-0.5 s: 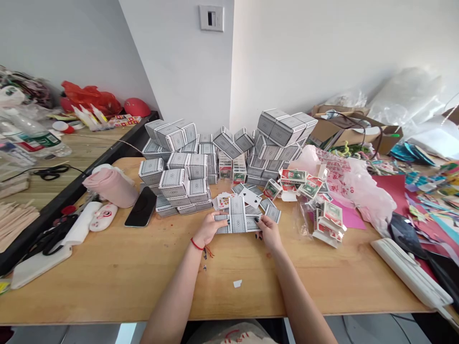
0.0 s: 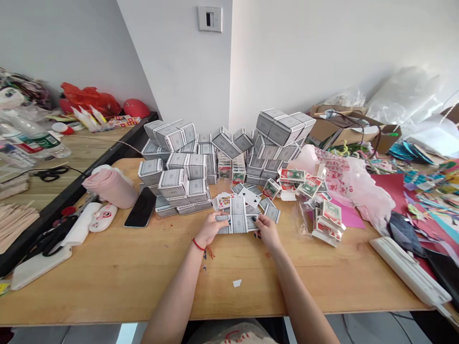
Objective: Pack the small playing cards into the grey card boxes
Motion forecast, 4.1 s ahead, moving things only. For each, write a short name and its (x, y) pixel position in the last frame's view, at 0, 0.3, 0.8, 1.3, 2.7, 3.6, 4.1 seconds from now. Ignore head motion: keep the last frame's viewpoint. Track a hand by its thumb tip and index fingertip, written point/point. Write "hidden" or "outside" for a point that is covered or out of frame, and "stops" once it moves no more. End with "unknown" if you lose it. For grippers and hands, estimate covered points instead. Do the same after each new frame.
left hand: (232, 223)/(229, 216) (232, 223)/(229, 216) (225, 222)/(223, 214) (228, 220)/(226, 214) (229, 216)/(217, 199) (227, 224)/(229, 207) (234, 229)/(237, 213)
right hand: (254, 218)/(254, 224) (253, 217)/(254, 224) (256, 217)/(257, 223) (250, 218)/(250, 225) (253, 220)/(249, 218) (247, 228)/(241, 227) (247, 224)/(245, 226)

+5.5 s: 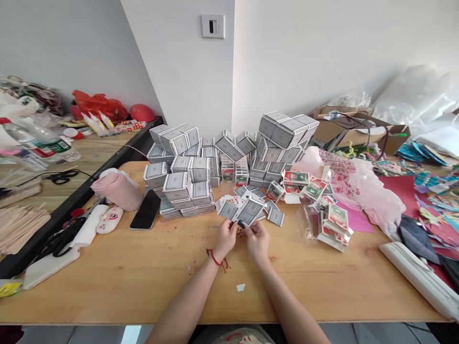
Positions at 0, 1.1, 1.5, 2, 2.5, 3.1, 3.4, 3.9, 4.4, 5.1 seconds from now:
interlocked grey card box piece: (245, 211) (239, 206) (235, 205) (236, 205) (236, 205) (236, 205) (236, 205) (237, 205) stops
spades number card: hidden (260, 202) (257, 202) (259, 213) (269, 208) (260, 216) (255, 220) (254, 223) stops
left hand: (239, 222)/(238, 226) (235, 218)/(235, 217) (232, 216)/(230, 213) (232, 216)/(230, 214) (232, 216)/(230, 213) (232, 216)/(230, 213) (233, 216)/(230, 214) (234, 217)/(233, 217) stops
right hand: (245, 225)/(248, 227) (261, 206)/(263, 198) (262, 206)/(262, 207) (267, 217)/(267, 217) (274, 218)/(271, 215) (268, 220)/(266, 224) (260, 222)/(258, 225) (258, 227)/(261, 233) (260, 230)/(262, 236) (260, 227)/(259, 231)

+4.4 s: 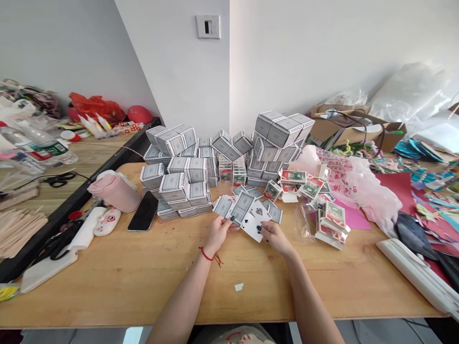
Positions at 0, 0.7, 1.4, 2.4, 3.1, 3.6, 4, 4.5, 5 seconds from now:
interlocked grey card box piece: (237, 207) (237, 207) (232, 222) (234, 226) (234, 227) (236, 228) (237, 229) (237, 229) (236, 212)
spades number card: (252, 226) (251, 226) (240, 245) (236, 245) (236, 247) (236, 246) (236, 246) (235, 247) (250, 218)
left hand: (234, 220)/(234, 219) (231, 219)/(233, 219) (214, 206)/(219, 209) (217, 207)/(220, 211) (218, 208)/(221, 210) (219, 208)/(222, 211) (221, 210)/(224, 213) (221, 211)/(224, 213) (225, 217)/(218, 201)
right hand: (258, 230)/(260, 235) (257, 227)/(257, 231) (238, 242)/(238, 246) (232, 239)/(230, 241) (234, 250)/(236, 251) (234, 248)/(236, 250) (233, 246)/(235, 249) (233, 243)/(234, 246) (253, 223)/(251, 224)

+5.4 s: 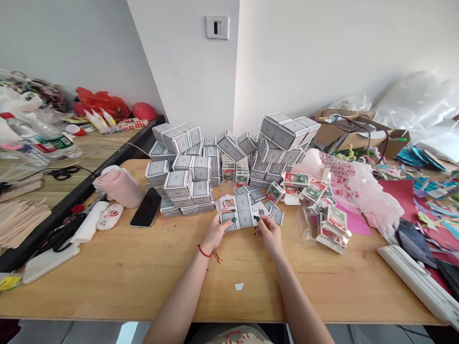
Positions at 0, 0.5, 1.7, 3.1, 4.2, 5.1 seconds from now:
interlocked grey card box piece: (241, 211) (241, 213) (238, 211) (238, 211) (232, 218) (239, 223)
right hand: (259, 220)/(257, 218) (254, 223)/(257, 225) (256, 217)/(252, 223) (247, 218)/(243, 222) (239, 227)/(234, 228) (261, 218)/(267, 209)

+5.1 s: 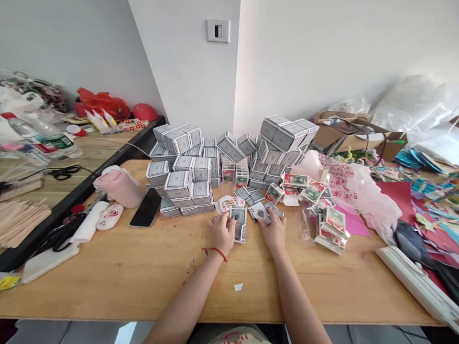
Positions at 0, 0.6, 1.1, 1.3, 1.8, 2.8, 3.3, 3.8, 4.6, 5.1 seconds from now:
ace of spades card: (260, 213) (260, 214) (257, 215) (260, 214) (256, 214) (251, 218) (249, 218) hidden hidden hidden
right hand: (260, 219)/(267, 209) (262, 217)/(262, 218) (260, 219)/(260, 216) (262, 219)/(263, 217) (257, 219)/(258, 216) (250, 218)/(251, 223) (247, 219)/(247, 222) (242, 224)/(246, 217) (245, 217)/(240, 223) (244, 216)/(240, 221)

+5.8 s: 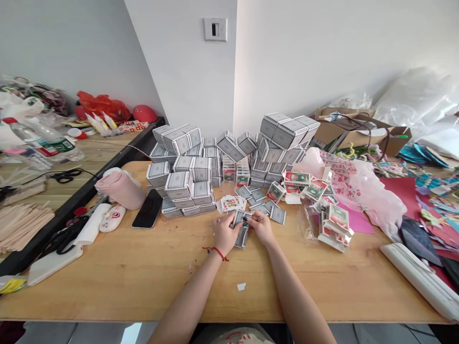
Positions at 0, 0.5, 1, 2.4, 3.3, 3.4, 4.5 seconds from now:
interlocked grey card box piece: (241, 228) (241, 228) (243, 228) (240, 217) (235, 216) (234, 216) (234, 211)
grey-backed face card: (278, 215) (278, 215) (278, 215) (278, 215) (271, 209) (272, 211) (250, 249)
left hand: (242, 224)/(238, 213) (239, 223)/(238, 211) (240, 222)/(238, 211) (237, 222)/(238, 214) (232, 216)/(233, 217) (233, 216)/(234, 215) (232, 213)/(233, 205)
right hand: (246, 219)/(248, 217) (248, 218)/(247, 219) (247, 218)/(247, 220) (236, 213)/(234, 205) (268, 212)/(269, 210) (266, 213)/(268, 213) (249, 248)/(242, 244)

